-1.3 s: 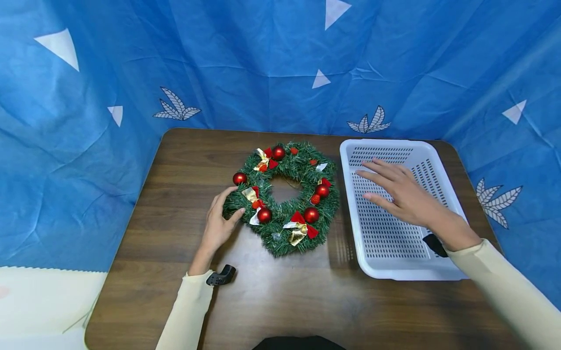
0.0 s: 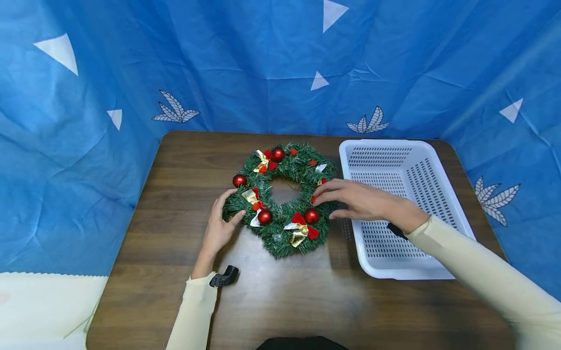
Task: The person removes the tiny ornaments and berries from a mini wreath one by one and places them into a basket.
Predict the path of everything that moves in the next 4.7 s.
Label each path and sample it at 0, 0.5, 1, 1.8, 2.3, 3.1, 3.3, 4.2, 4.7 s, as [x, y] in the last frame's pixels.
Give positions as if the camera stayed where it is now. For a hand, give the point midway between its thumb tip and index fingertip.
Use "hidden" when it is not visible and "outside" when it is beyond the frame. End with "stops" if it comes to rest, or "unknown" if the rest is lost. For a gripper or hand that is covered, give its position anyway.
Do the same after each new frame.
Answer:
shiny red ball ornament: [312, 216] [312, 216] [312, 217] [311, 217] [319, 202] [341, 177] [349, 171] [364, 163] [365, 170]
right hand: [322, 215] [313, 218] [312, 222] [311, 221] [319, 207] [340, 182] [347, 176] [361, 170] [360, 177]

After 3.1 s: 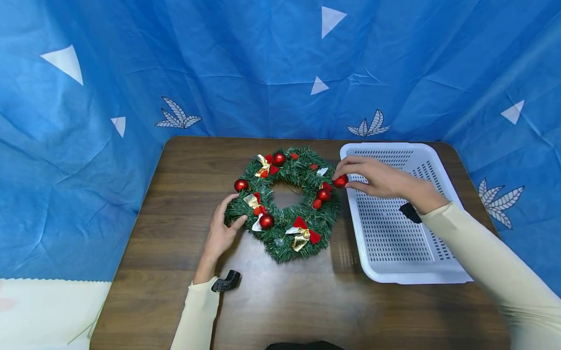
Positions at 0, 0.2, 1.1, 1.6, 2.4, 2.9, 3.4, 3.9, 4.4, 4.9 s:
shiny red ball ornament: [340, 181] [348, 174] [363, 167] [363, 173] [367, 198] stops
right hand: [341, 185] [348, 179] [362, 173] [361, 180] [365, 175] [366, 173] [364, 169] [360, 165] [349, 171] [338, 182]

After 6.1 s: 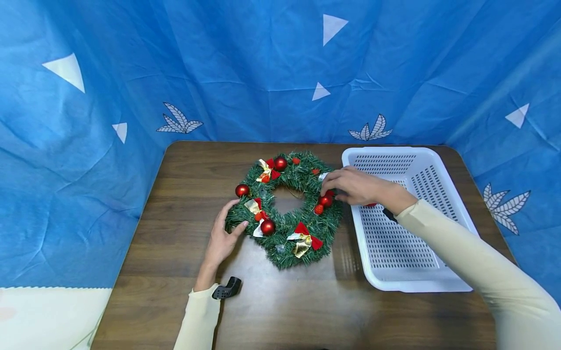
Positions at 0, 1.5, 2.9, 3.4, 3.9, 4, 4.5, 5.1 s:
shiny red ball ornament: [326, 200] [326, 199] [328, 192] [334, 186] [341, 181] [343, 179] [353, 174] [365, 172]
right hand: [329, 199] [324, 204] [327, 195] [334, 189] [341, 185] [343, 183] [355, 177] [367, 176]

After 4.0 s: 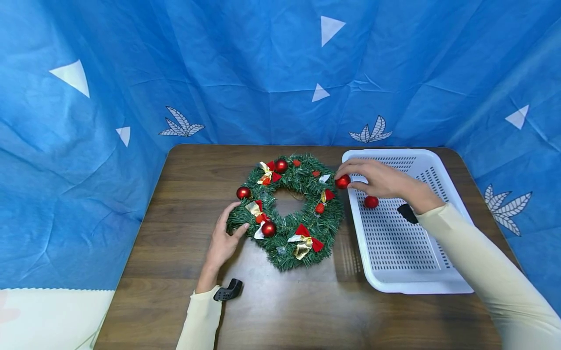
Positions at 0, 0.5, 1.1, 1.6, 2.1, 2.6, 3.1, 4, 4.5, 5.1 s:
shiny red ball ornament: [343, 181] [352, 175] [365, 173] [375, 174] [385, 177] [388, 181] [381, 190] stops
right hand: [343, 185] [355, 179] [366, 177] [377, 178] [386, 180] [389, 186] [388, 184] [384, 180] [375, 171] [358, 167]

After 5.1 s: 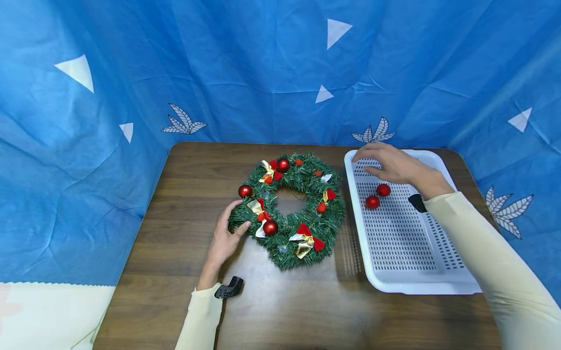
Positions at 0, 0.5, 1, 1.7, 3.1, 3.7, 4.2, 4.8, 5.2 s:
right hand: [360, 167] [346, 166] [335, 166] [321, 167] [285, 164] [281, 168] stops

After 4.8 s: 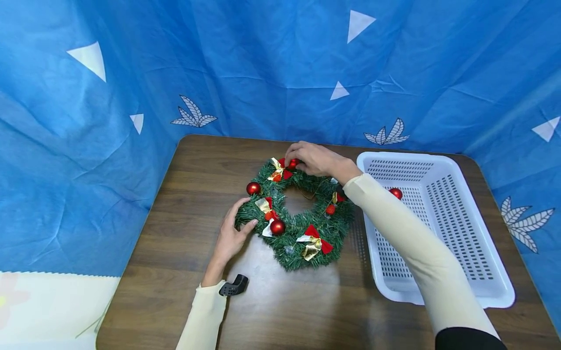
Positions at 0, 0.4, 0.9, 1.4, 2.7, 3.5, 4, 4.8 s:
shiny red ball ornament: [292, 163] [290, 163] [298, 159] [307, 159] [351, 157] [381, 163] [390, 169] [405, 188]
right hand: [290, 167] [288, 167] [298, 164] [306, 162] [353, 160] [383, 167] [392, 173] [406, 194]

